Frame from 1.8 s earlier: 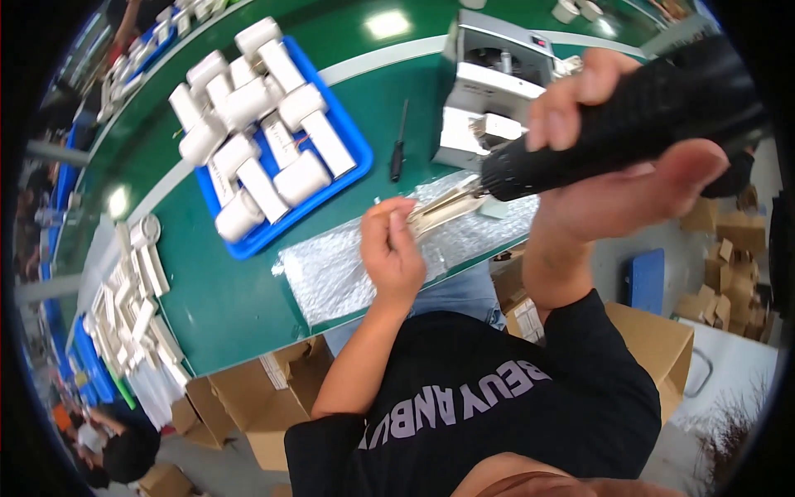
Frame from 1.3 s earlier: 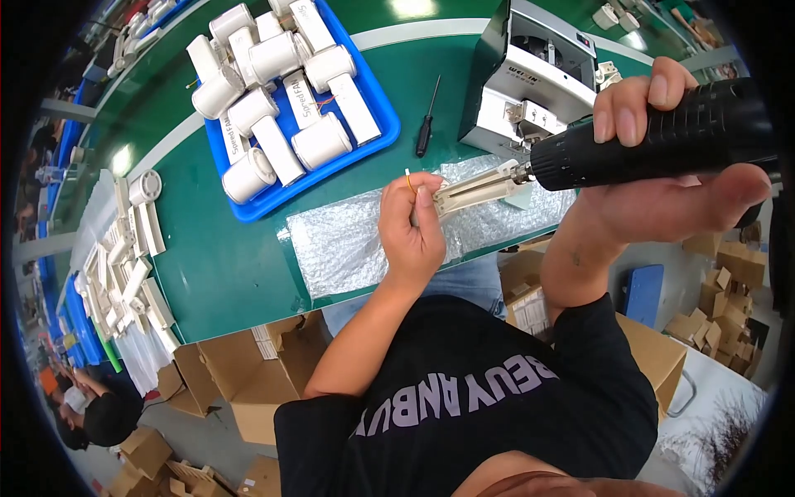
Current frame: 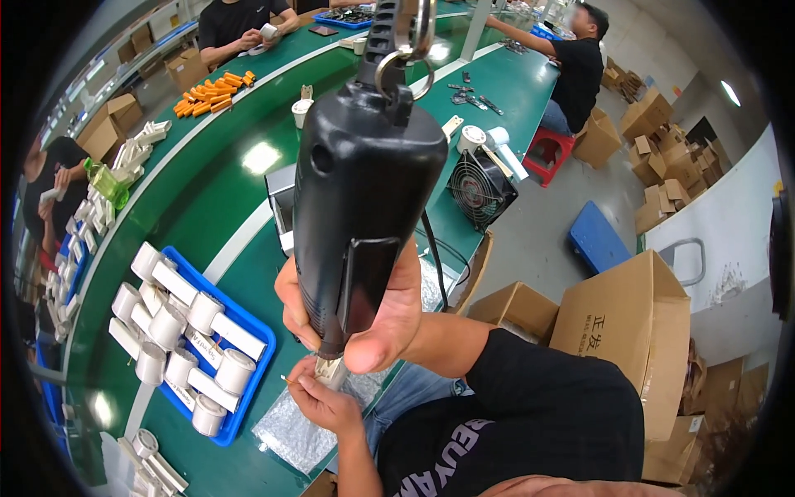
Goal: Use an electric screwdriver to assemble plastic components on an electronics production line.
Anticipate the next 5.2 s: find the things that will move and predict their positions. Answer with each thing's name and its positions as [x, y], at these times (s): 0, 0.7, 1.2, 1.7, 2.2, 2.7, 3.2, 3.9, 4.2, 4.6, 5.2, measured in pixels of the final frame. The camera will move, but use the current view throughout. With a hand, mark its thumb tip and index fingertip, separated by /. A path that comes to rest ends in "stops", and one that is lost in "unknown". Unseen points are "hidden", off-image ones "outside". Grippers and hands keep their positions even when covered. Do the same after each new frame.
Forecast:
black electric screwdriver: [360, 211] [370, 219] [374, 226] [372, 234] [360, 243] [502, 170] [468, 179] [460, 208] [438, 188] [358, 164] [466, 223]
white handheld fan housing: [329, 370] [329, 372] [327, 373] [326, 375] [326, 377] [220, 211] [203, 195] stops
white handheld fan housing: [140, 353] [140, 353] [140, 353] [140, 353] [140, 353] [140, 353] [140, 353] [139, 362] [234, 374] [342, 348] [348, 347]
left hand: [303, 377]/[315, 368] [303, 378]/[312, 367] [302, 377]/[312, 368] [301, 378]/[312, 368] [300, 381]/[311, 374] [201, 216]/[204, 229] [156, 271]/[140, 269] [169, 360]/[137, 370] [287, 392]/[224, 379] [363, 369]/[322, 353] [333, 367]/[336, 364]
right hand: [360, 368]/[348, 169] [374, 377]/[334, 201] [373, 371]/[325, 220] [366, 363]/[310, 244] [361, 351]/[312, 252] [581, 172]/[490, 63] [541, 171]/[436, 134] [520, 203]/[422, 192] [481, 185]/[440, 126] [421, 67]/[406, 7] [598, 192]/[438, 146]

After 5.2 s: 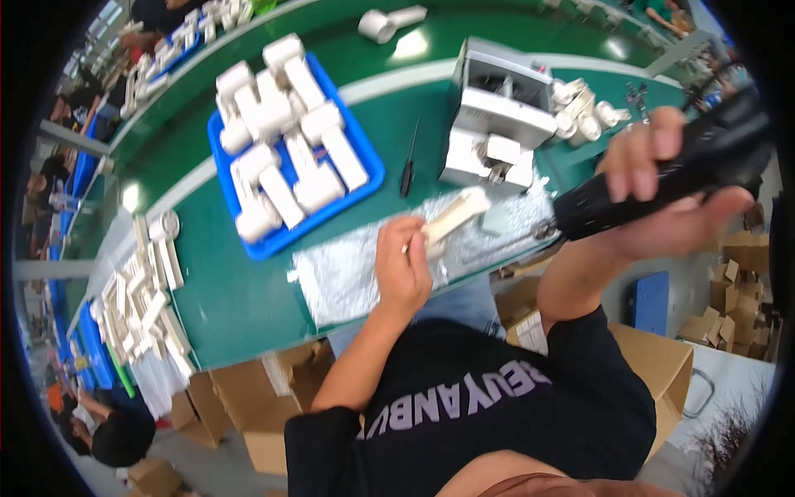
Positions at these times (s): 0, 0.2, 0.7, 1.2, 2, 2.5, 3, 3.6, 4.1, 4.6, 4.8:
black electric screwdriver: [665, 171] [614, 162] [578, 146] [582, 156] [589, 92] [626, 108] [628, 116] [578, 127] [667, 105] [564, 78] [588, 107]
white handheld fan housing: [447, 224] [445, 218] [441, 226] [446, 225] [440, 217] [436, 218] [436, 218] [435, 214] [438, 219] [432, 217] [431, 220]
left hand: [420, 235]/[424, 233] [414, 229]/[420, 211] [413, 235]/[417, 205] [414, 234]/[419, 204] [401, 226]/[418, 213] [404, 229]/[419, 217] [399, 230]/[416, 218] [403, 227]/[416, 213] [401, 231]/[417, 214] [391, 236]/[404, 209] [396, 232]/[411, 212]
right hand: [743, 220]/[680, 109] [721, 198]/[646, 90] [697, 173]/[606, 84] [697, 193]/[607, 105] [652, 49]/[631, 23] [699, 113]/[627, 40] [724, 138]/[633, 57] [704, 100]/[604, 34] [750, 148]/[720, 77] [661, 18]/outside [675, 83]/[603, 38]

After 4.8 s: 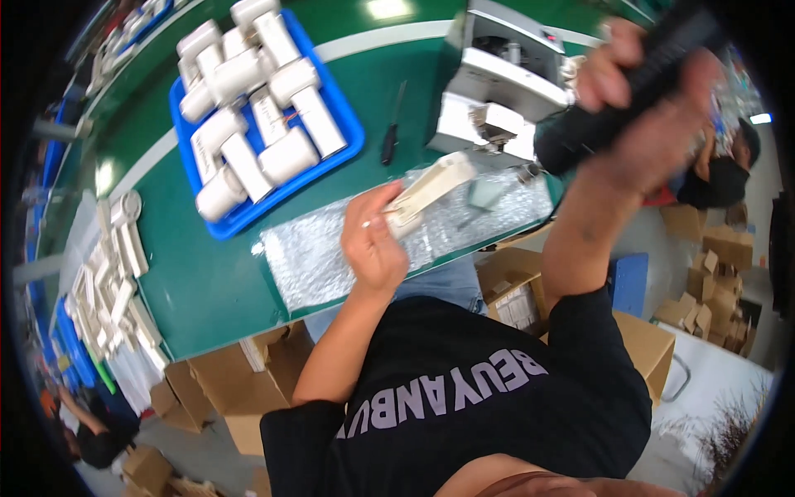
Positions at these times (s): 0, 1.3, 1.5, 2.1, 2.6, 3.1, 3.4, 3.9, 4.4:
black electric screwdriver: [627, 93] [635, 129] [689, 136] [632, 106] [612, 123] [608, 123] [599, 125] [682, 144] [683, 165]
white handheld fan housing: [422, 196] [428, 197] [428, 198] [432, 198] [432, 198] [432, 198] [428, 197] [423, 177] outside
left hand: [381, 207]/[397, 183] [387, 202]/[388, 181] [392, 203]/[387, 199] [395, 202]/[399, 200] [396, 201]/[402, 196] [397, 201]/[403, 196] [399, 197]/[405, 198] [385, 180]/[395, 181] outside
right hand: [726, 99]/[657, 26] [749, 205]/[694, 65] unknown

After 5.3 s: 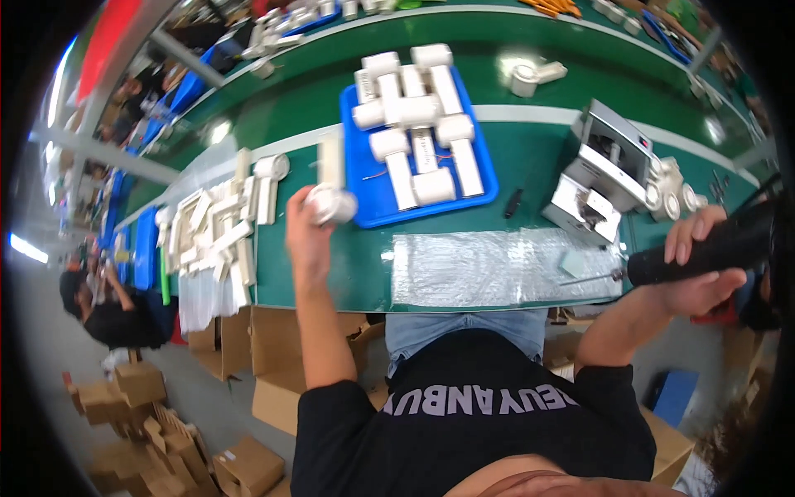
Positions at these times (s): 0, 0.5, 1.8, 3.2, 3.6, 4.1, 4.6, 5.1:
black electric screwdriver: [702, 252] [658, 149] [648, 198] [692, 188] [676, 201] [657, 161] [657, 197] [653, 198]
white handheld fan housing: [330, 189] [503, 234] [523, 249] hidden [528, 242] stops
left hand: [309, 200]/[313, 186] [498, 267]/[486, 224] [526, 263]/[511, 243] unknown
right hand: [741, 285]/[707, 212] [695, 104]/[723, 83] [723, 229]/[665, 152] [746, 164]/[745, 135] [714, 158]/[673, 159] [708, 106]/[703, 90] [741, 220]/[694, 135] [731, 229]/[685, 146]

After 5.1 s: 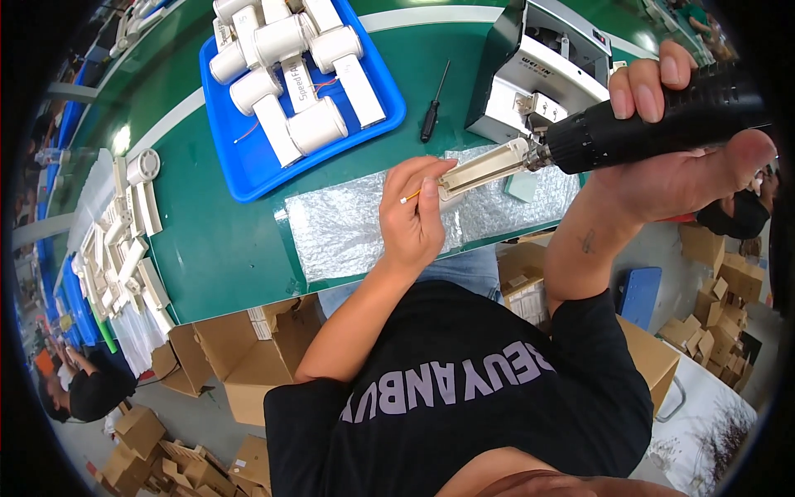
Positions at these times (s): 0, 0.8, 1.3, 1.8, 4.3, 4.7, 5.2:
black electric screwdriver: [656, 121] [714, 167] [685, 97] [642, 63] [697, 165] [677, 152] [690, 171]
white handheld fan housing: [476, 173] [463, 173] [464, 174] [464, 174] [179, 54] [180, 62] [180, 62]
white handheld fan housing: [267, 112] [267, 112] [267, 112] [267, 112] [267, 112] [267, 112] [251, 140]
blue plastic tray: [301, 94] [301, 94] [301, 94] [301, 94] [301, 94] [293, 88] [278, 116]
left hand: [430, 176]/[449, 166] [424, 175]/[442, 165] [421, 176]/[438, 164] [420, 178]/[437, 168] [177, 65]/[156, 73] [291, 196]/[268, 190] [269, 119]/[225, 102]

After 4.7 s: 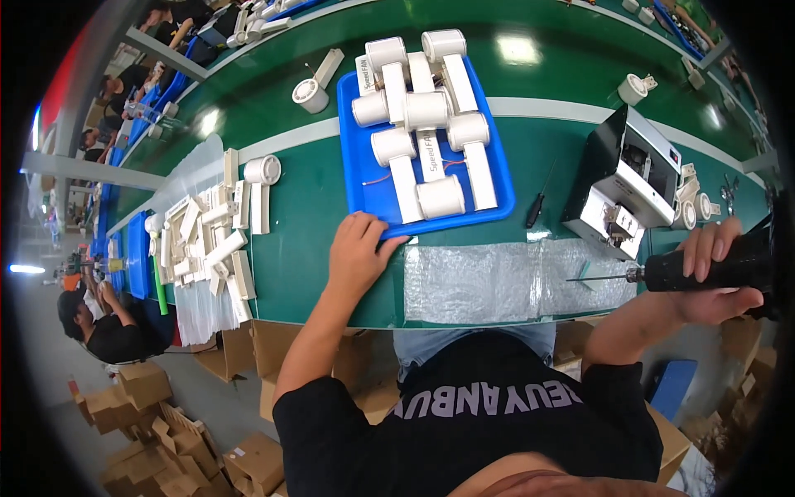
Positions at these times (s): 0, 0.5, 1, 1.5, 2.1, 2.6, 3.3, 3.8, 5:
black electric screwdriver: [708, 267] [713, 284] [723, 277] [721, 268] [712, 281] [722, 215] [697, 268] [683, 254] [708, 235]
white handheld fan housing: [400, 170] [378, 186] [310, 210] [584, 277] [563, 256] [533, 252] [555, 266] [556, 266] [548, 270]
blue plastic tray: [422, 149] [411, 173] stops
left hand: [403, 243]/[384, 233] [398, 171]/[356, 141] [300, 200]/[292, 198] [579, 244]/[595, 260] [573, 285]/[554, 245] [524, 262]/[523, 249] [522, 255]/[535, 255] [522, 256]/[532, 260] [515, 262]/[526, 257]
right hand: [752, 312]/[740, 214] [752, 324]/[718, 259] [755, 306]/[721, 250] [654, 312]/[711, 182] [666, 310]/[711, 227] unknown

